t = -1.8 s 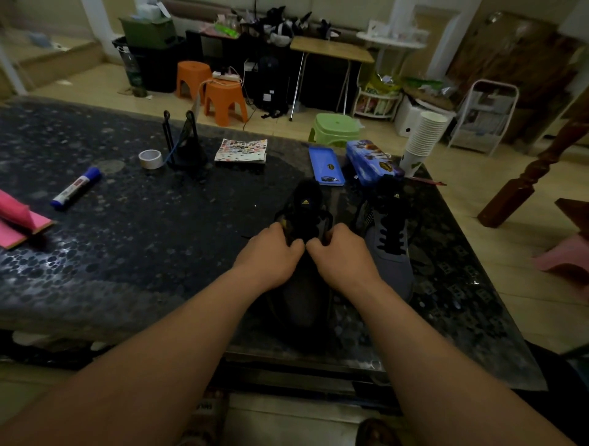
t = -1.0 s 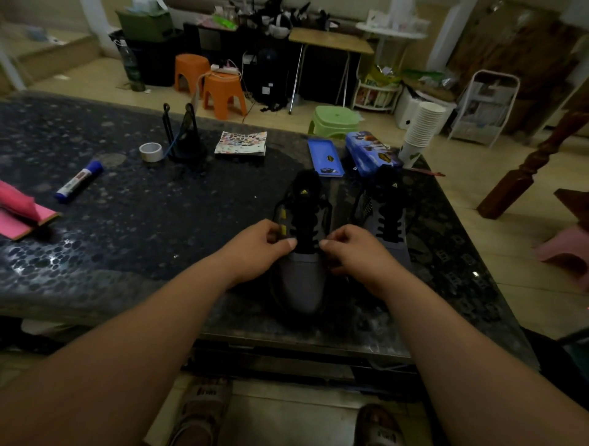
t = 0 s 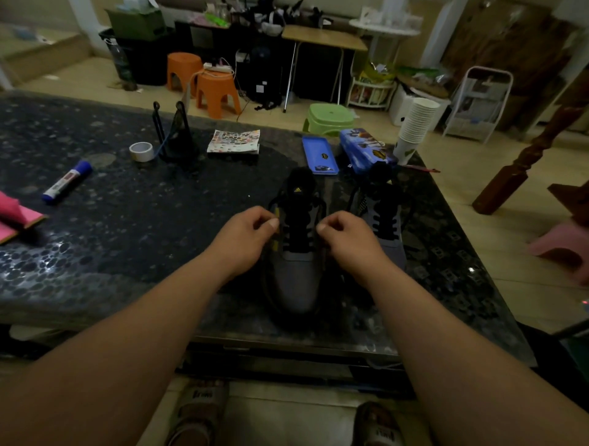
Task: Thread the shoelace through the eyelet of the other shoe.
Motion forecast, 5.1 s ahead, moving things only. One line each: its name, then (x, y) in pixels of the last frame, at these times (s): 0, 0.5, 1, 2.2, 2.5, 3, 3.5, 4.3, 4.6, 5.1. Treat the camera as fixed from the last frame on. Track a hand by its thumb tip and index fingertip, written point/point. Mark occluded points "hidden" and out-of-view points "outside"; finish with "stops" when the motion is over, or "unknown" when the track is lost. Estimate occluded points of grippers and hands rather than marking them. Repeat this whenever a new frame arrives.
gray sneaker with black laces: (297, 245) (297, 248) (296, 247) (298, 246) (298, 245) (296, 243) (295, 244) (296, 244) (299, 245) (298, 224)
left hand: (275, 221)/(277, 227) (291, 210)/(286, 213) (285, 221)/(271, 234) (295, 219)/(279, 226) (295, 199)/(276, 207) (278, 198)/(282, 185) (272, 180)/(273, 180) (283, 193)/(275, 208) (293, 192)/(281, 207) (307, 248)/(291, 220)
right hand: (317, 223)/(319, 231) (309, 213)/(313, 218) (308, 224)/(315, 236) (311, 225)/(322, 229) (306, 201)/(321, 215) (322, 205)/(324, 202) (334, 167)/(327, 174) (313, 190)/(321, 205) (312, 193)/(321, 205) (309, 243)/(319, 222)

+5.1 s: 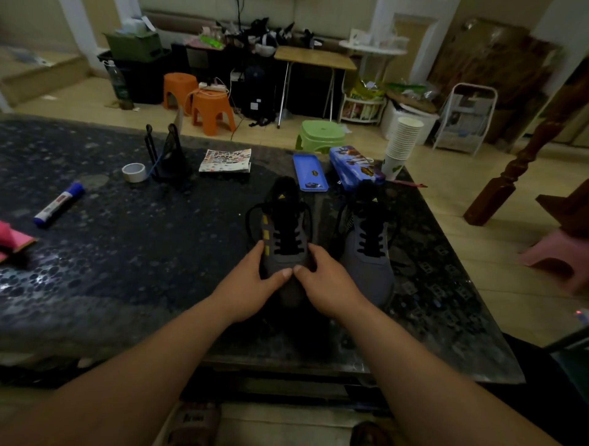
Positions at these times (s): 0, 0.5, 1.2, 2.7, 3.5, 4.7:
gray sneaker with black laces: (285, 244) (288, 244) (287, 246) (287, 244) (287, 245) (313, 236)
left hand: (293, 268)/(278, 239) (283, 234)/(270, 239) (273, 211)/(270, 192) (273, 208)/(267, 216) (278, 227)/(263, 228) (309, 236)/(292, 239)
right hand: (296, 262)/(306, 240) (295, 236)/(308, 250) (308, 215)/(310, 192) (305, 208)/(313, 218) (296, 227)/(307, 232) (360, 253)/(372, 255)

